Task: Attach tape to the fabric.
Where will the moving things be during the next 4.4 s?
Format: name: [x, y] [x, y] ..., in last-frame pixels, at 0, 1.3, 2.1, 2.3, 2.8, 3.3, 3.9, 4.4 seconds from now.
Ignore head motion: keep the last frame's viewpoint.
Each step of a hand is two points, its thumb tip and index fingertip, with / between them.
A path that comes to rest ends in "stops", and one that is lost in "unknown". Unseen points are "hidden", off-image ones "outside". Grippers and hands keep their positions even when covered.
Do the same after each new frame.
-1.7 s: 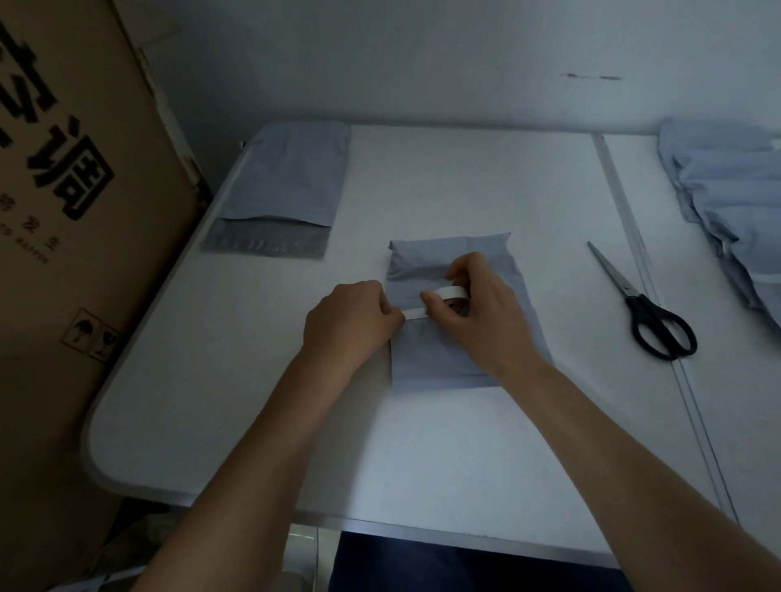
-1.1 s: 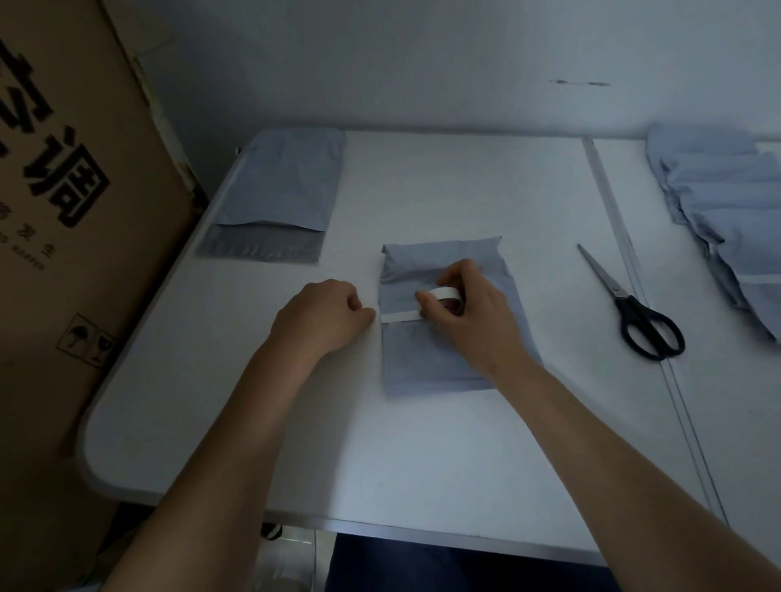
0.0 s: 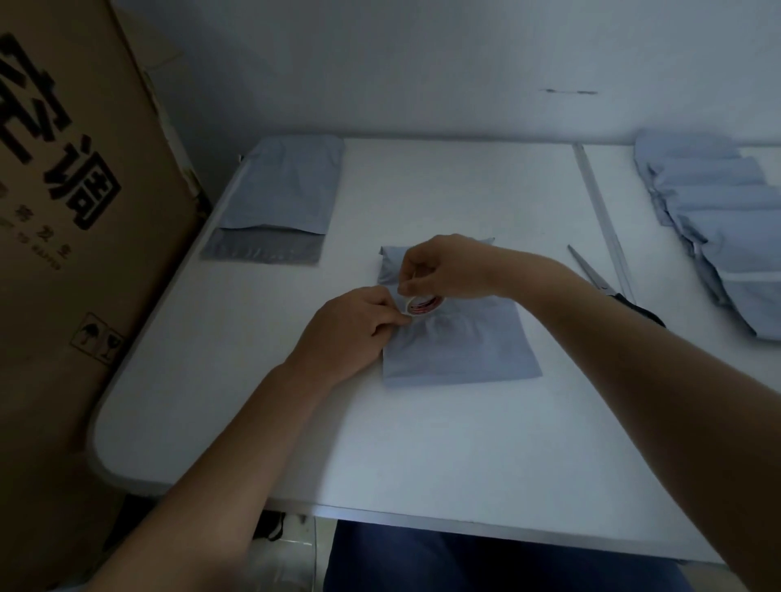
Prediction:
white tape roll: [422, 303] [447, 305] [462, 307] [462, 309] [454, 308] [459, 301] [471, 301] [480, 301]
left hand: [391, 322]/[407, 316] [395, 320]/[408, 315] [393, 321]/[408, 315] [394, 321]/[408, 318] [399, 327]/[424, 314] stops
right hand: [399, 286]/[403, 286] [418, 293]/[429, 292] [434, 293]/[442, 291] [432, 295]/[442, 294] [431, 287]/[445, 303] [448, 285]/[451, 292] [455, 283]/[458, 288] [467, 287]/[467, 291]

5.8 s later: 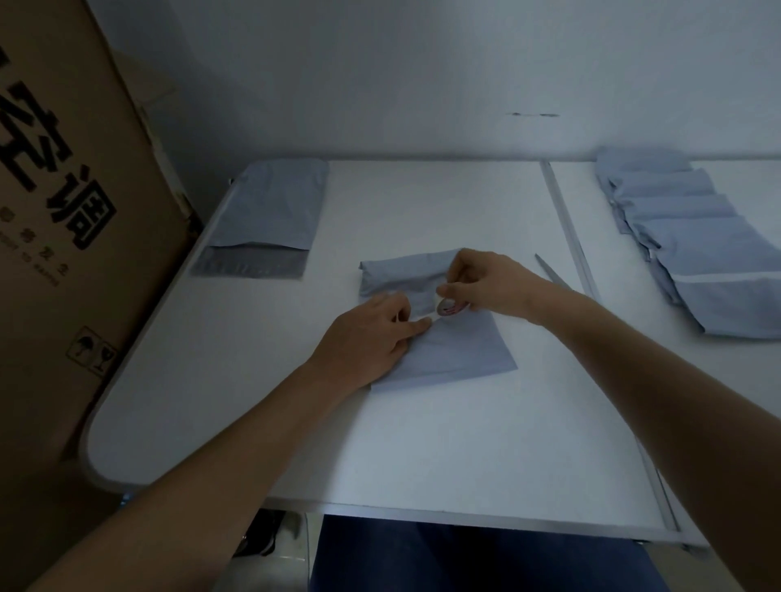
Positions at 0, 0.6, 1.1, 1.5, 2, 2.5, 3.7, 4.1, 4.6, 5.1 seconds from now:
white tape roll: [450, 304] [462, 299] [472, 299] [472, 297] [457, 282] [447, 285] [471, 297] [473, 302] stops
left hand: [410, 332]/[428, 322] [408, 334]/[424, 322] [409, 336]/[424, 320] [408, 336]/[422, 320] [409, 335]/[422, 318] [408, 334]/[423, 319] [405, 335]/[420, 320] [409, 335]/[424, 319] [415, 334]/[433, 319] [442, 327]/[449, 319]
right hand: [438, 289]/[450, 288] [445, 290]/[463, 269] [457, 293]/[473, 269] [456, 292]/[469, 269] [453, 282]/[439, 270] [441, 283]/[428, 276] [457, 285]/[465, 291] [460, 295]/[467, 300] [464, 299]/[468, 302] [460, 303]/[464, 296]

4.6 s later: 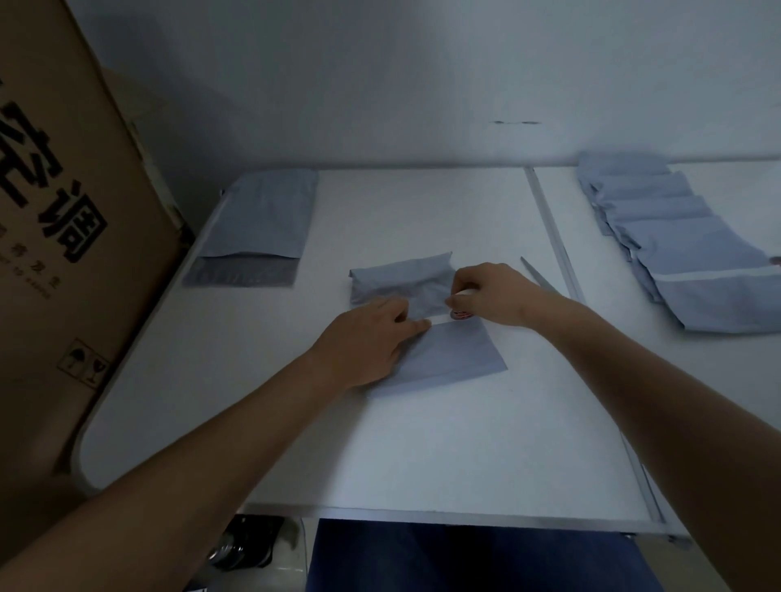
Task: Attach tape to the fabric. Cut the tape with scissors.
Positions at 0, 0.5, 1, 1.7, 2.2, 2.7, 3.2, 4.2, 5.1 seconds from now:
white tape roll: [464, 306] [463, 307] [451, 312] [467, 313] [474, 315] [473, 313] [475, 316] [484, 316] [494, 307]
black-handled scissors: [543, 280] [543, 280] [543, 280] [543, 280] [543, 280] [543, 280] [543, 280] [543, 280] [605, 307]
left hand: [404, 338]/[422, 323] [430, 330]/[438, 323] [414, 337]/[427, 327] [414, 337]/[427, 326] [413, 338]/[429, 327] [429, 325]/[431, 327] [430, 335]/[452, 322] [431, 337]/[451, 323] [444, 335]/[473, 313]
right hand: [451, 302]/[455, 305] [447, 306]/[452, 299] [435, 293]/[442, 299] [447, 295]/[456, 298] [458, 299]/[465, 304] [456, 285]/[458, 305] [453, 296]/[472, 305] [465, 303]/[480, 305] [574, 310]/[585, 298]

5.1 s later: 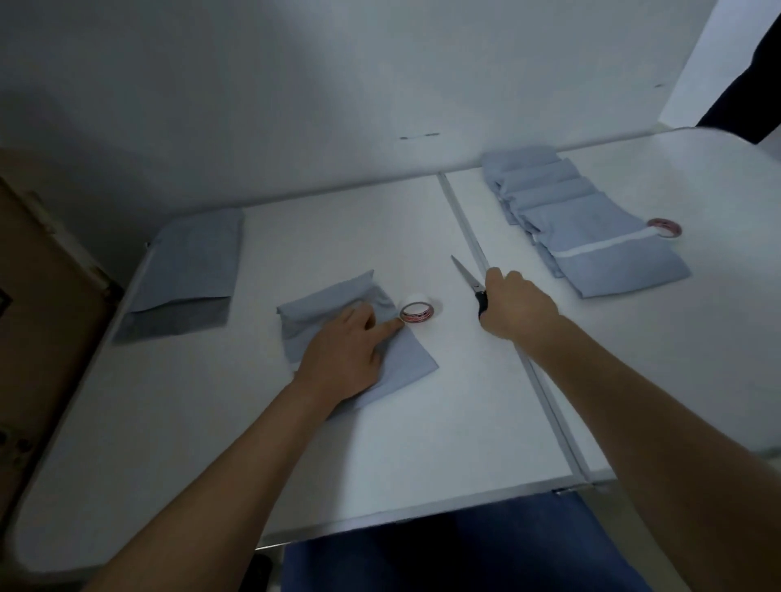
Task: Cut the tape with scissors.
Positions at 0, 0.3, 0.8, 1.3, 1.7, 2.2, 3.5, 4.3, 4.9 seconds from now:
white tape roll: [416, 309] [416, 309] [415, 310] [421, 306] [424, 303] [434, 285] stops
black-handled scissors: [481, 293] [479, 287] [431, 287] [423, 274] [424, 271] [459, 262] [453, 358] [447, 355] [453, 315]
right hand: [489, 298]/[497, 285] [483, 296]/[499, 282] [410, 314]/[436, 292] [438, 291]/[439, 272] [433, 284]/[444, 269] [441, 280]/[458, 282] [438, 373]/[453, 382] [430, 373]/[439, 382] [453, 330]/[467, 330]

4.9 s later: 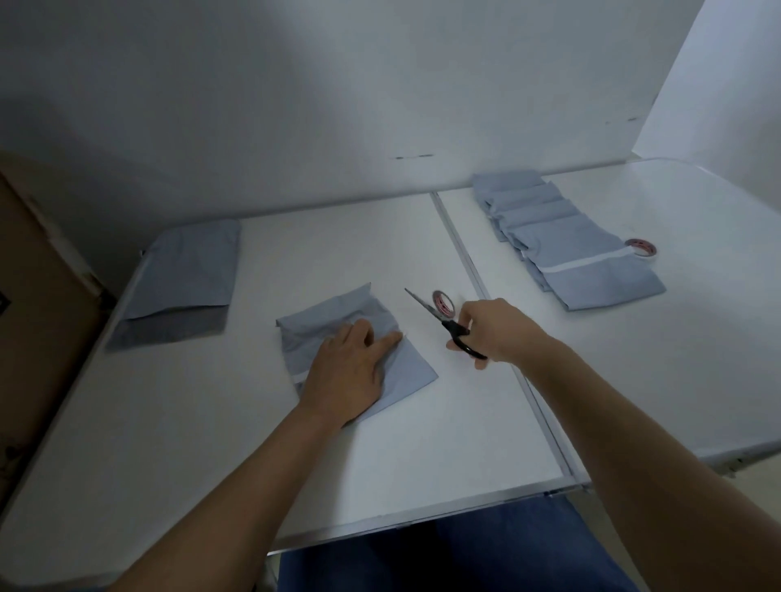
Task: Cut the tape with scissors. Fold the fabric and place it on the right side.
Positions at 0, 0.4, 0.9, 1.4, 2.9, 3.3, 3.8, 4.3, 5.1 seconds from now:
grey fabric pouch: [354, 350] [354, 350] [354, 350] [355, 352] [341, 362] [340, 359] [341, 345] [332, 344] [540, 267]
black-handled scissors: [449, 325] [456, 306] [465, 295] [458, 304] stops
left hand: [376, 360]/[392, 336] [375, 358]/[391, 334] [377, 357]/[391, 334] [375, 356]/[391, 333] [288, 363]/[277, 394] [302, 360]/[305, 374] [298, 355]/[298, 361] [284, 350]/[283, 355] [464, 253]/[456, 257]
right hand: [449, 339]/[463, 339] [453, 321]/[472, 308] [472, 300]/[488, 302] [461, 315]/[475, 303] [375, 380]/[400, 331] [374, 378]/[400, 330] [414, 322]/[407, 347] [389, 332]/[389, 335] [591, 233]/[583, 227]

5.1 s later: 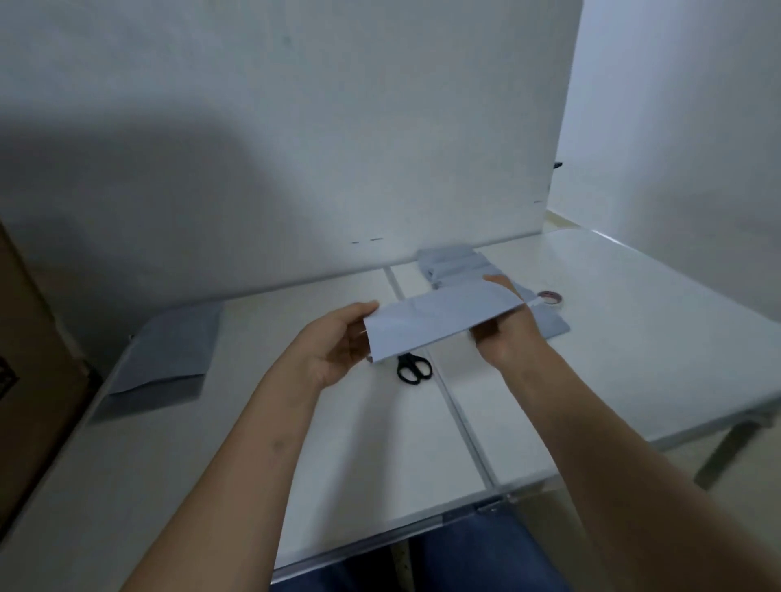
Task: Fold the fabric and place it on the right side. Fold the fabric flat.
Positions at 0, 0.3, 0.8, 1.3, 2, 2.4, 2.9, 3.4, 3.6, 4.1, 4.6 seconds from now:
grey fabric pouch: [437, 314] [506, 318] [513, 313] [509, 336] [518, 334] stops
white tape roll: [377, 351] [377, 351] [377, 351] [377, 351] [377, 351] [364, 354] [347, 358] [331, 362] [348, 349] [348, 362] [352, 361]
grey fabric pouch with open flap: [165, 358] [165, 358] [165, 358] [165, 358] [165, 358] [165, 358] [165, 358] [184, 370] [205, 381] [276, 413] [338, 459]
left hand: [381, 308]/[379, 312] [458, 312]/[458, 316] [477, 316]/[482, 321] [473, 320]/[468, 339] [486, 319]/[477, 334] [421, 320]/[426, 328] [231, 353]/[238, 350] [243, 374]/[230, 375] [270, 382]/[256, 380] [247, 379]/[249, 373] [305, 412]/[312, 401]
right hand: [478, 287]/[470, 283] [544, 296]/[549, 295] [542, 287]/[537, 290] [526, 303]/[521, 302] [511, 330]/[513, 310] [439, 324]/[444, 295] [304, 357]/[302, 326] [341, 357]/[339, 348] [353, 342]/[361, 356] [350, 337]/[348, 328] [310, 391]/[300, 390]

